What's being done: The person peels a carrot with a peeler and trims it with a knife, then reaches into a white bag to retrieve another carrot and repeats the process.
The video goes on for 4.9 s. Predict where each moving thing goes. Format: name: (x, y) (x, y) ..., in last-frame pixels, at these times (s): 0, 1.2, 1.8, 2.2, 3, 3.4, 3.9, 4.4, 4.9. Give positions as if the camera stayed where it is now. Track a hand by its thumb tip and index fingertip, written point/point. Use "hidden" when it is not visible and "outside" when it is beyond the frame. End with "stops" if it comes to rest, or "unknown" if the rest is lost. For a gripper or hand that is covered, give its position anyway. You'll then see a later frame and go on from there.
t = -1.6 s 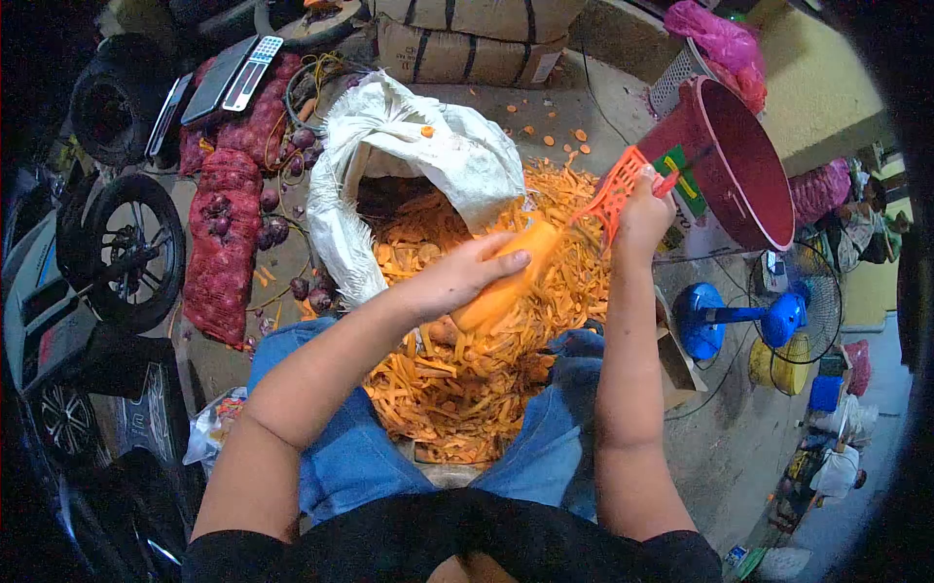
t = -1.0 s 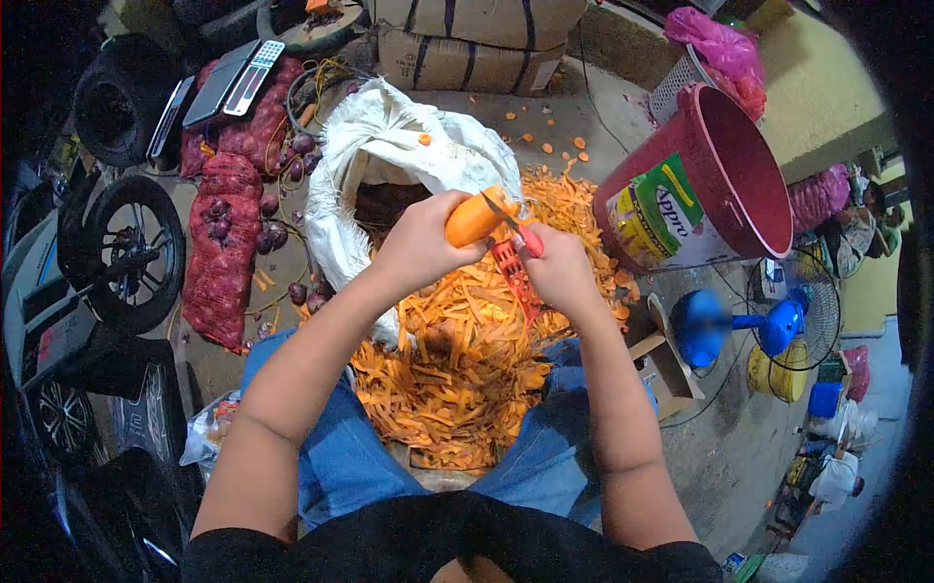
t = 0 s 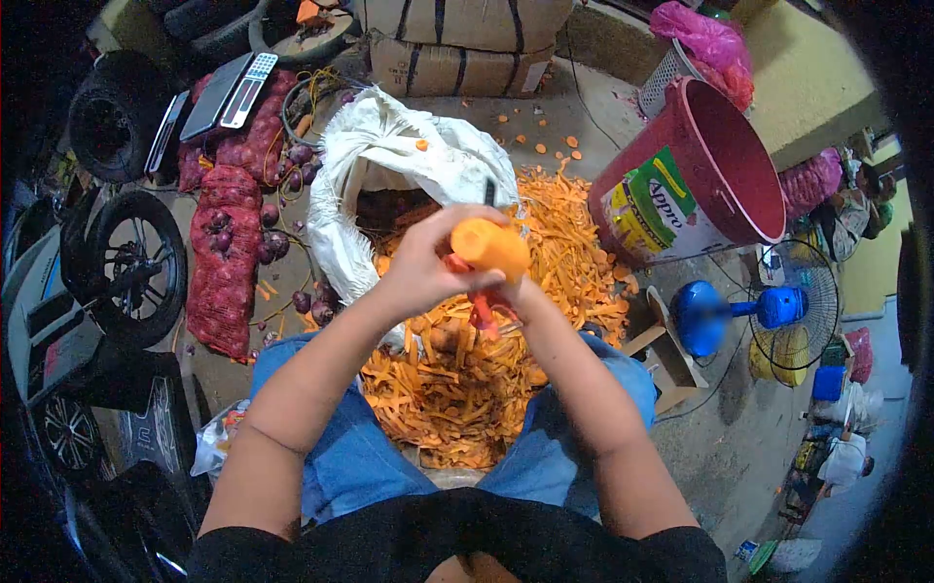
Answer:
peeled carrot: (490, 248) (472, 238) (473, 272) (465, 242) (805, 152) hidden hidden hidden hidden
orange plastic peeler: (482, 308) (509, 277) (494, 329) (490, 307) (502, 335) (545, 303) (512, 312) (512, 318) (523, 292)
red-handled knife: (489, 195) (501, 244) hidden hidden (461, 300) (524, 257) (483, 278) (487, 297) (500, 262)
left hand: (499, 281)/(500, 225) (465, 276)/(475, 228) (469, 316)/(483, 261) (467, 283)/(464, 239) (772, 109)/(791, 72) (393, 199)/(389, 199) (388, 236)/(382, 231) (380, 204)/(377, 197) (405, 207)/(411, 200)
right hand: (459, 264)/(447, 249) (499, 254)/(527, 254) (473, 289)/(474, 279) (488, 289)/(495, 286) (495, 313)/(500, 311) (535, 283)/(536, 275) (509, 287)/(515, 277) (513, 299)/(511, 284) (524, 273)/(526, 261)

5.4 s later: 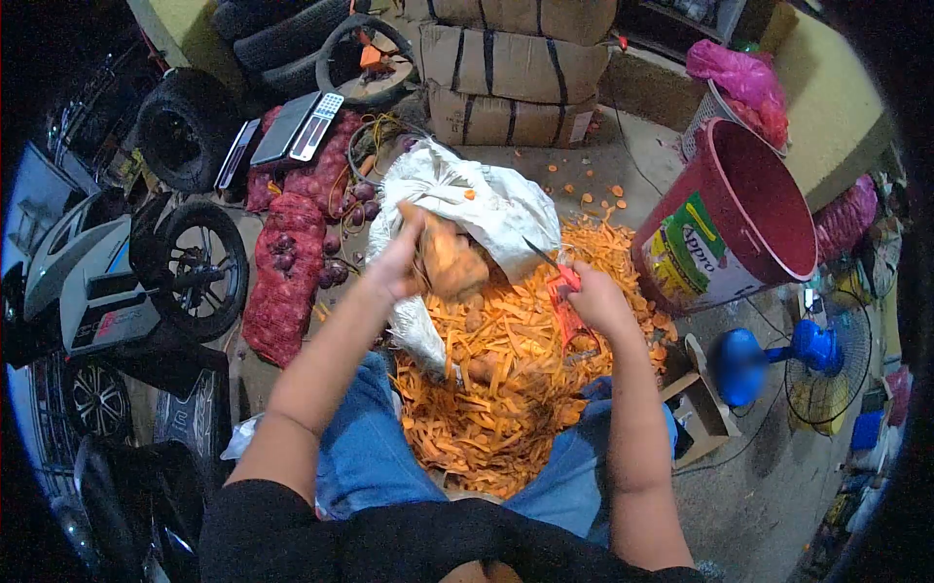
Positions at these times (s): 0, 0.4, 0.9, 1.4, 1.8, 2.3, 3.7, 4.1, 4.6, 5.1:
large tapered carrot: (445, 255) (496, 282) (483, 248) (493, 260) (522, 244) (499, 254) (492, 254) (492, 261) (513, 290) (525, 324)
orange plastic peeler: (563, 309) (567, 279) (531, 300) (531, 314) (555, 304) (531, 311) (544, 298) (544, 299) (533, 267) (599, 243)
red-handled knife: (556, 265) (590, 247) (554, 245) (554, 257) (583, 251) (559, 255) (562, 255) (548, 262) (582, 230) (640, 232)
left hand: (413, 208)/(449, 224) (477, 256)/(500, 265) (461, 222)/(486, 232) (463, 219)/(461, 229) (415, 191)/(420, 203) (494, 251)/(477, 259) (484, 231)/(508, 248) (482, 235)/(506, 251) (505, 267)/(531, 273) (522, 291)/(541, 314)
right hand: (567, 289)/(572, 278) (567, 252)/(562, 245) (528, 264)/(518, 269) (536, 273)/(526, 283) (561, 268)/(553, 271) (533, 270)/(525, 276) (536, 272)/(539, 284) (541, 272)/(547, 273) (552, 232)/(545, 247) (623, 227)/(617, 238)

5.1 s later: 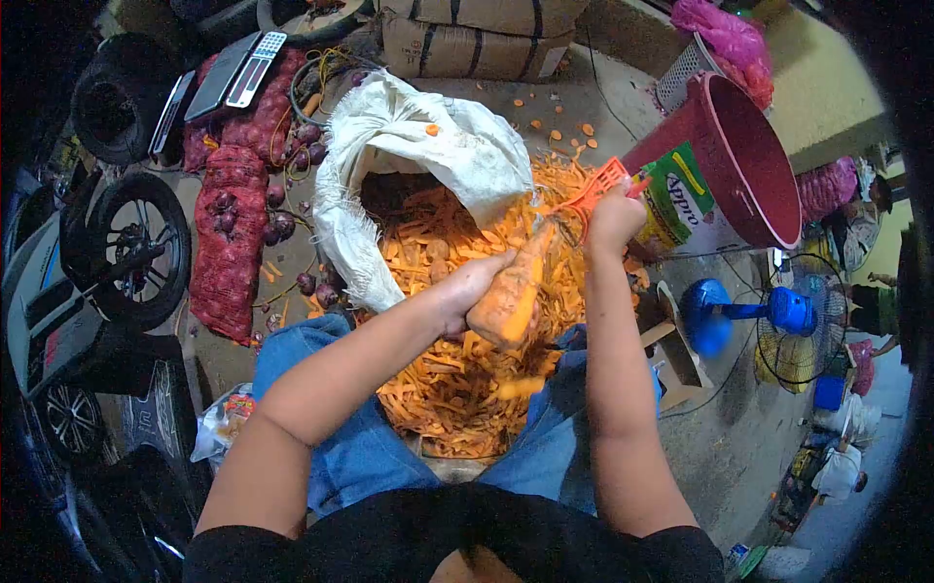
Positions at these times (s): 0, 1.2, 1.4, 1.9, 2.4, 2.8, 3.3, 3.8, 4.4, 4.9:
large tapered carrot: (514, 289) (498, 296) (475, 248) (514, 302) (484, 254) (493, 245) (478, 259) (481, 260) (480, 250) (498, 277)
orange plastic peeler: (594, 192) (637, 202) (569, 197) (582, 191) (544, 203) (521, 222) (610, 184) (501, 225) (542, 199) (620, 185)
red-handled knife: (642, 184) (679, 207) (619, 182) (622, 183) (608, 186) (584, 182) (667, 184) (559, 188) (607, 181) (673, 187)
left hand: (510, 250)/(532, 277) (502, 259)/(526, 287) (467, 221)/(493, 235) (511, 255)/(531, 277) (475, 217)/(502, 234) (486, 214)/(514, 230) (477, 226)/(498, 246) (473, 216)/(502, 228) (477, 223)/(504, 239) (491, 247)/(512, 268)
right hand: (624, 177)/(614, 187) (659, 187)/(644, 192) (590, 170)/(577, 183) (595, 174)/(598, 178) (576, 176)/(562, 184) (552, 183)/(539, 197) (640, 171)/(630, 176) (533, 185)/(526, 196) (576, 174)/(563, 181) (640, 171)/(631, 176)

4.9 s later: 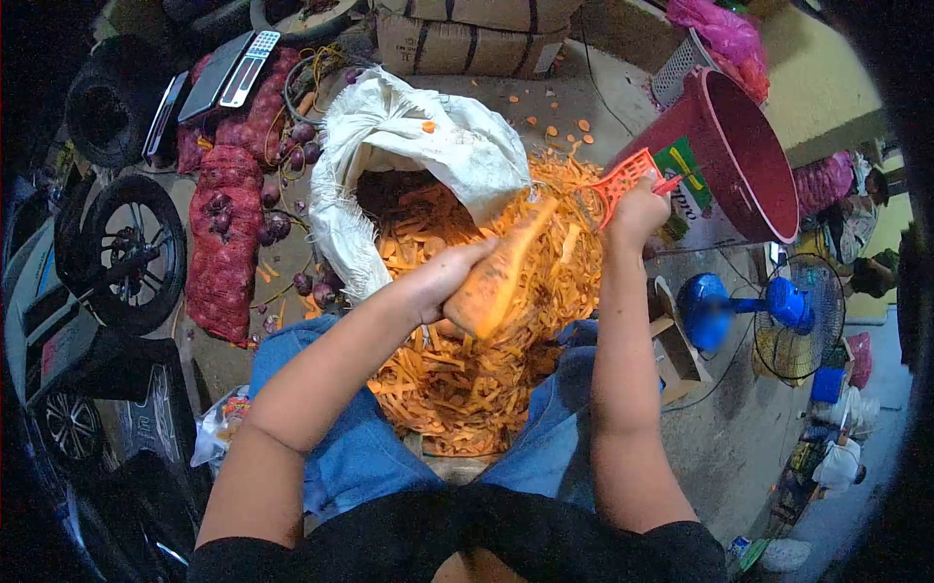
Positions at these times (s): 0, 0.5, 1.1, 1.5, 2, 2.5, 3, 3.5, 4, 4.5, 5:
large tapered carrot: (499, 274) (508, 288) (507, 283) (491, 267) (477, 249) (495, 263) (497, 289) (482, 247) (508, 283) (516, 311) (464, 242)
orange plastic peeler: (620, 181) (611, 177) (574, 181) (631, 177) (634, 190) (618, 179) (619, 180) (517, 213) (625, 180) (623, 182) (566, 211)
red-handled knife: (673, 182) (651, 178) (617, 173) (688, 184) (698, 161) (673, 180) (665, 185) (579, 168) (675, 186) (664, 185) (602, 184)
left hand: (491, 244)/(513, 265) (498, 252)/(518, 269) (497, 243)/(520, 263) (481, 231)/(503, 251) (470, 211)/(496, 227) (485, 224)/(515, 248) (498, 243)/(535, 281) (471, 214)/(502, 223) (504, 248)/(527, 265) (514, 267)/(533, 281) (455, 206)/(482, 219)
right hand: (640, 167)/(631, 172) (632, 166)/(627, 174) (601, 168)/(600, 173) (667, 167)/(656, 173) (667, 161)/(655, 159) (645, 164)/(635, 170) (650, 172)/(640, 181) (544, 175)/(530, 186) (644, 169)/(633, 174) (649, 172)/(639, 179) (575, 180)/(578, 183)

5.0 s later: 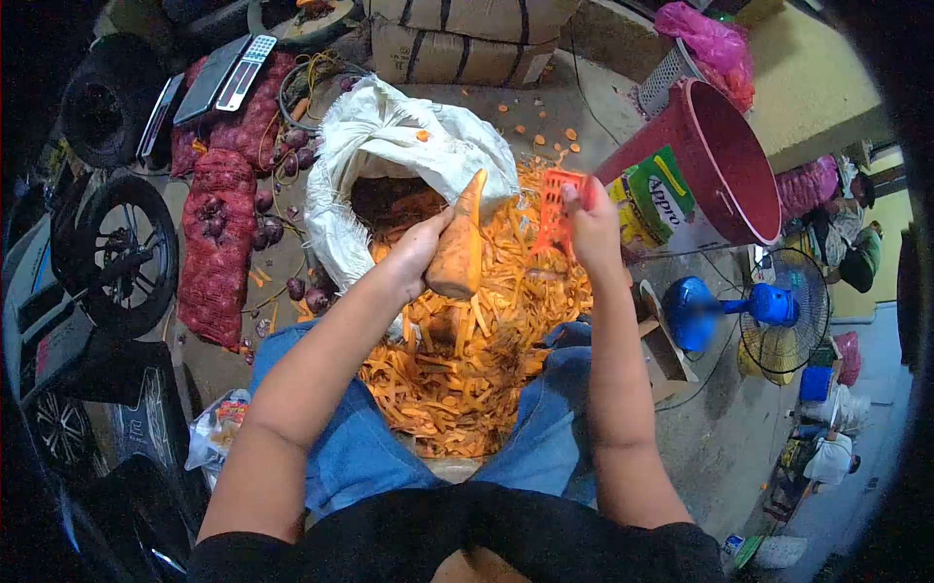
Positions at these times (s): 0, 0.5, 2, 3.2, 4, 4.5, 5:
large tapered carrot: (460, 245) (471, 269) (486, 269) (502, 286) (508, 312) (489, 292) (484, 284)
orange plastic peeler: (556, 216) (525, 224) (571, 205) (636, 208) (623, 207) (518, 234) (604, 201)
red-handled knife: (590, 191) (584, 194) (625, 190) (679, 219) (663, 209) (562, 211) (650, 196)
left hand: (452, 211)/(477, 223) (461, 236)/(488, 243) (478, 236)/(504, 250) (500, 252)/(519, 272) (504, 271)/(519, 293) (492, 244)/(515, 264) (485, 247)/(506, 266)
right hand: (564, 187)/(567, 190) (552, 190)/(534, 202) (600, 182)/(586, 194) (658, 199)/(645, 203) (641, 195)/(635, 201) (553, 201)/(549, 210) (620, 189)/(613, 198)

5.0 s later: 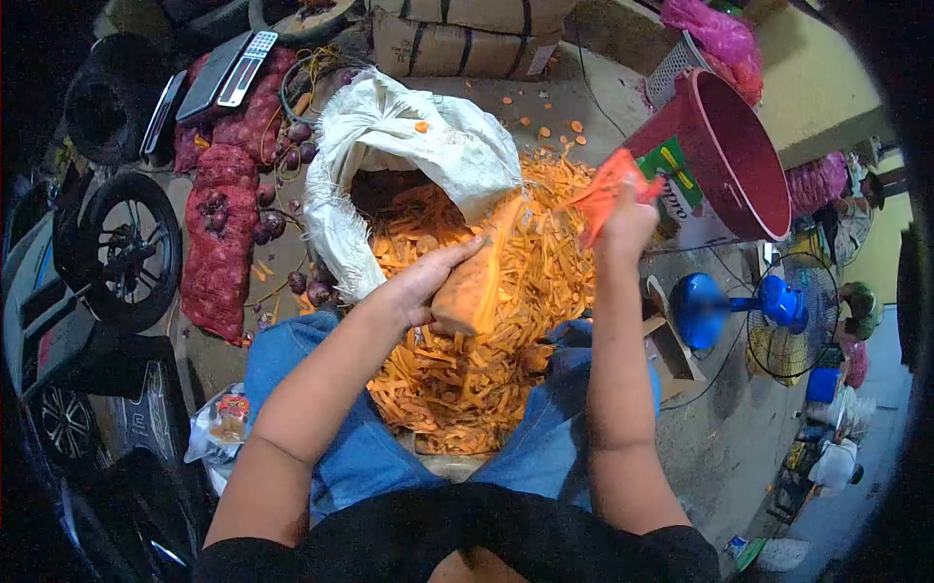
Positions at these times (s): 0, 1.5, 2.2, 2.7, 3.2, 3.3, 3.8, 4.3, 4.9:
large tapered carrot: (477, 277) (472, 258) (476, 269) (473, 264) (504, 301) (485, 273) (490, 294) (475, 293) (473, 264)
orange plastic peeler: (606, 191) (591, 211) (501, 232) (579, 199) (611, 196) (614, 191) (528, 211) (485, 249) (563, 197)
red-handled knife: (654, 187) (656, 183) (551, 196) (630, 187) (648, 197) (659, 191) (570, 193) (532, 205) (618, 181)
left hand: (478, 239)/(501, 258) (476, 224)/(492, 236) (475, 224)/(503, 238) (469, 230)/(496, 244) (495, 263)/(512, 281) (482, 247)/(506, 265) (490, 251)/(510, 269) (475, 239)/(499, 255) (471, 230)/(492, 247)
right hand: (622, 179)/(614, 189) (621, 179)/(612, 188) (527, 195)/(523, 204) (599, 180)/(588, 188) (630, 181)/(623, 191) (631, 180)/(621, 190) (559, 183)/(554, 192) (516, 205)/(513, 211) (587, 177)/(581, 186)

